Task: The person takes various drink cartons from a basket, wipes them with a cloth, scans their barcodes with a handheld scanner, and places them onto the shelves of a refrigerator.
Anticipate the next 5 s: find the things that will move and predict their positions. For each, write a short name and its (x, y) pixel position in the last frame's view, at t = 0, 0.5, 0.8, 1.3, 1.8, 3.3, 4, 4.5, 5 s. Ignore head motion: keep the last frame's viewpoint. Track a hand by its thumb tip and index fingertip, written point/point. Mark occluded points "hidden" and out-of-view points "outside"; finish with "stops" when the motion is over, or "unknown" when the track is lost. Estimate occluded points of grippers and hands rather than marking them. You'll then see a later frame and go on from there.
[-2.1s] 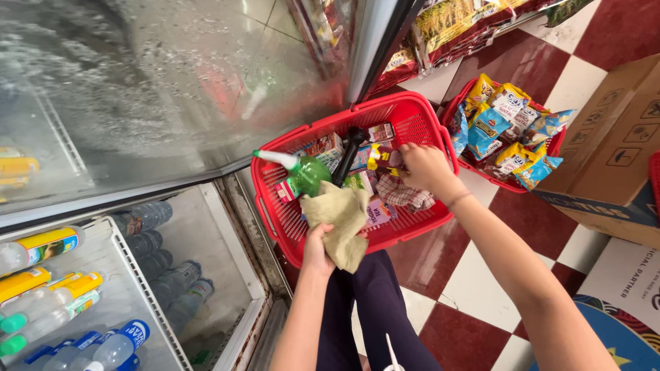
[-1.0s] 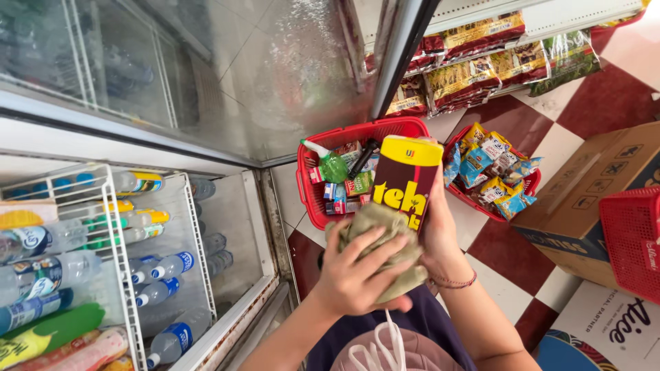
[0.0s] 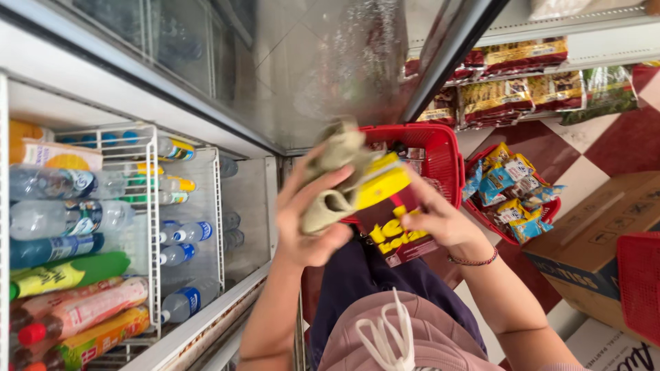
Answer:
maroon and yellow Teh Kotak carton: (395, 211) (359, 221) (368, 230) (372, 184) (367, 243) (396, 207) (484, 202) (532, 259) (509, 242)
olive green cloth: (333, 177) (270, 200) (286, 213) (333, 268) (308, 201) (301, 254) (374, 183) (397, 179) (398, 181)
left hand: (349, 225)/(344, 175) (297, 193)/(287, 186) (332, 226)/(307, 185) (363, 297)/(367, 270) (367, 225)/(336, 170) (335, 257)/(299, 219) (384, 193)/(376, 181) (400, 193)/(407, 169) (423, 203)/(439, 189)
right hand: (407, 213)/(393, 158) (402, 206)/(355, 180) (392, 217)/(336, 196) (399, 164)/(366, 162) (371, 183)/(338, 182) (365, 223)/(423, 175) (481, 205)/(507, 176) (541, 243)/(527, 222) (525, 254)/(509, 221)

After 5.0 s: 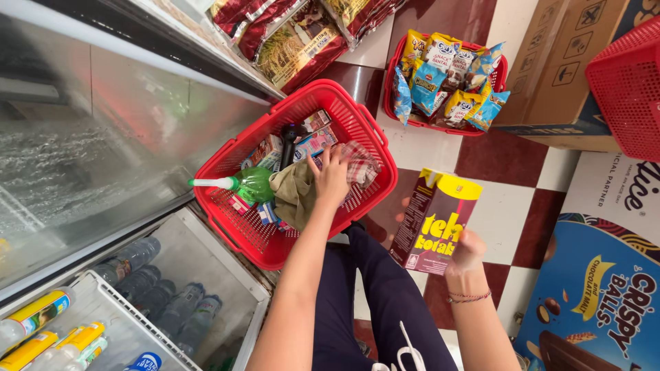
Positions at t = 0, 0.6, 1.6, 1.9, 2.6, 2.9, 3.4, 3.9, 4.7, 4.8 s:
maroon and yellow Teh Kotak carton: (436, 223) (375, 279) outside (284, 291) outside outside outside outside (411, 202) (410, 195)
red and white checkered cloth: (357, 165) (370, 227) outside outside outside outside outside outside (341, 157) (340, 156)
left hand: (343, 179)/(349, 154) (390, 274)/(380, 219) outside outside outside outside outside outside (356, 172)/(322, 142) (358, 176)/(330, 147)
right hand: (460, 237)/(425, 185) (389, 229)/(372, 201) outside/(229, 324) (313, 354)/(252, 294) outside/(170, 338) outside outside/(143, 330) outside (404, 203)/(428, 174) (404, 197)/(419, 171)

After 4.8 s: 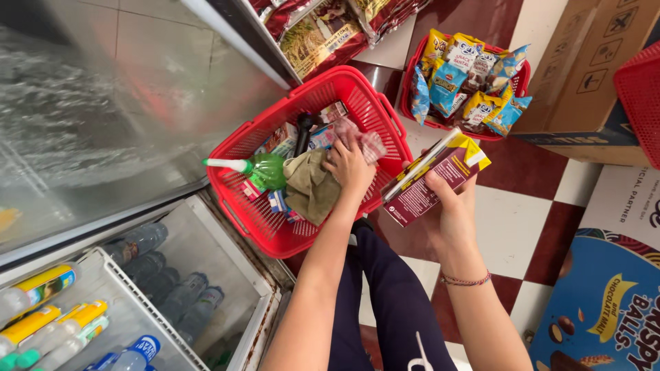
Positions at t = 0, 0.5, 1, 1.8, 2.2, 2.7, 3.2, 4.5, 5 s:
maroon and yellow Teh Kotak carton: (436, 178) (424, 176) (409, 191) (370, 203) (354, 232) (271, 304) outside hidden hidden
red and white checkered cloth: (358, 140) (353, 162) (353, 162) (353, 162) (353, 162) hidden hidden hidden hidden
black handheld barcode scanner: (303, 133) (304, 130) (296, 138) (306, 299) (279, 193) hidden hidden hidden hidden
left hand: (374, 164)/(347, 131) (311, 144)/(290, 131) (298, 163)/(277, 136) (312, 334)/(292, 315) (284, 216)/(263, 203) (201, 287)/(230, 239) outside unknown
right hand: (430, 178)/(448, 152) (451, 173)/(421, 159) (456, 197)/(398, 169) (390, 225)/(357, 144) (383, 255)/(321, 177) (268, 298)/(229, 242) outside unknown

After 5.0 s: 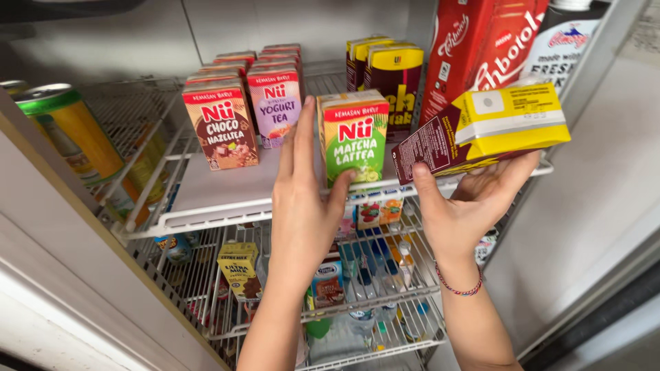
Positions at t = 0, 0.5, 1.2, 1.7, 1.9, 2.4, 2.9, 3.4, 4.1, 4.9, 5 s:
maroon and yellow Teh Kotak carton: (480, 132) (427, 142) (388, 151) (391, 147) (392, 145) (392, 143) (393, 147) (416, 126) hidden hidden hidden
green Nu Matcha Lattea carton: (354, 139) (349, 156) (325, 171) (329, 167) (331, 168) (332, 164) (335, 169) (366, 150) hidden hidden hidden
left hand: (347, 168)/(304, 97) (343, 185)/(318, 106) (320, 199)/(288, 131) (321, 192)/(295, 125) (323, 195)/(296, 127) (322, 193)/(299, 122) (327, 199)/(303, 130) (371, 184)/(339, 136) outside outside outside
right hand: (418, 163)/(535, 133) (374, 170)/(464, 127) (355, 178)/(429, 134) (356, 169)/(432, 123) (360, 172)/(428, 119) (360, 171)/(423, 127) (368, 179)/(421, 136) (387, 180)/(449, 139) outside outside outside

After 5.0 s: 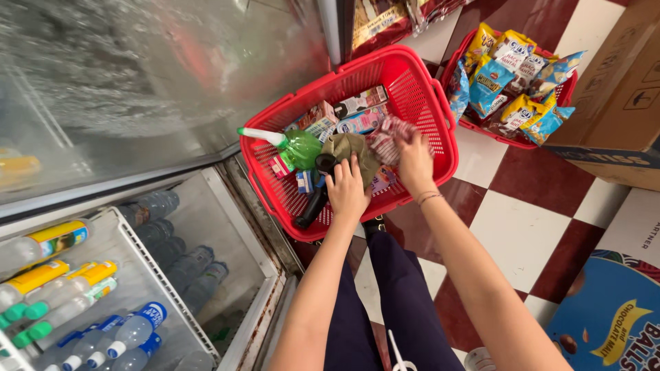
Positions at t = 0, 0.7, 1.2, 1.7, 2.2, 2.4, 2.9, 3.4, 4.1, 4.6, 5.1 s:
olive green cloth: (351, 155) (357, 172) (327, 180) (299, 200) (299, 210) (312, 203) outside outside outside outside outside
green Nu Matcha Lattea carton: hidden hidden (356, 152) (352, 154) (375, 154) (366, 190) (420, 313) (462, 345) outside (471, 331) outside
left hand: (366, 187)/(354, 156) (349, 171)/(348, 162) (348, 206)/(304, 166) (292, 198)/(291, 186) (291, 206)/(279, 187) (307, 203)/(283, 173) outside outside outside unknown
right hand: (400, 158)/(395, 134) (373, 165)/(386, 141) (334, 175)/(327, 166) (352, 155)/(371, 135) (382, 162)/(397, 154) (377, 224)/(385, 185) (418, 368)/(367, 256) outside/(468, 272) outside outside/(425, 277) outside

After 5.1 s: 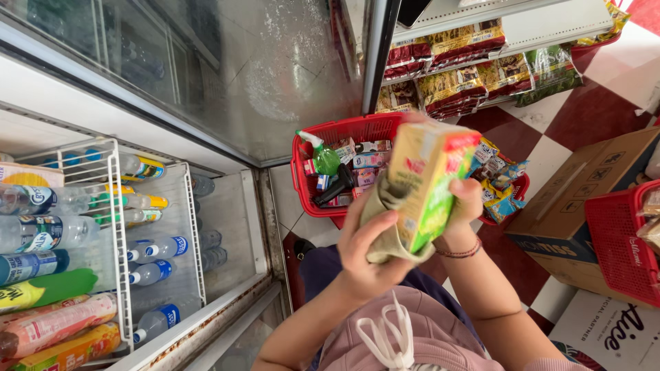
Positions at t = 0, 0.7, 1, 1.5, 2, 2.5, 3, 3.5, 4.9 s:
olive green cloth: (387, 225) (374, 165) (352, 237) (380, 206) (361, 221) (350, 217) (382, 210) (362, 177) hidden
green Nu Matcha Lattea carton: (431, 185) (404, 186) (423, 162) (402, 158) (407, 168) (392, 184) (448, 158) (461, 204) (415, 178)
left hand: (421, 248)/(391, 214) (377, 198)/(381, 163) (362, 254)/(371, 234) (412, 229)/(410, 201) (377, 219)/(364, 195) (353, 218)/(332, 181) (375, 218)/(384, 198) (364, 186)/(367, 162) (408, 201)/(400, 194)
right hand: (460, 182)/(410, 133) (418, 164)/(388, 144) (467, 149)/(421, 96) (446, 150)/(374, 141) (378, 213)/(392, 136) (373, 203)/(410, 152) (415, 181)/(475, 129) (469, 198)/(442, 184) (436, 182)/(414, 151)

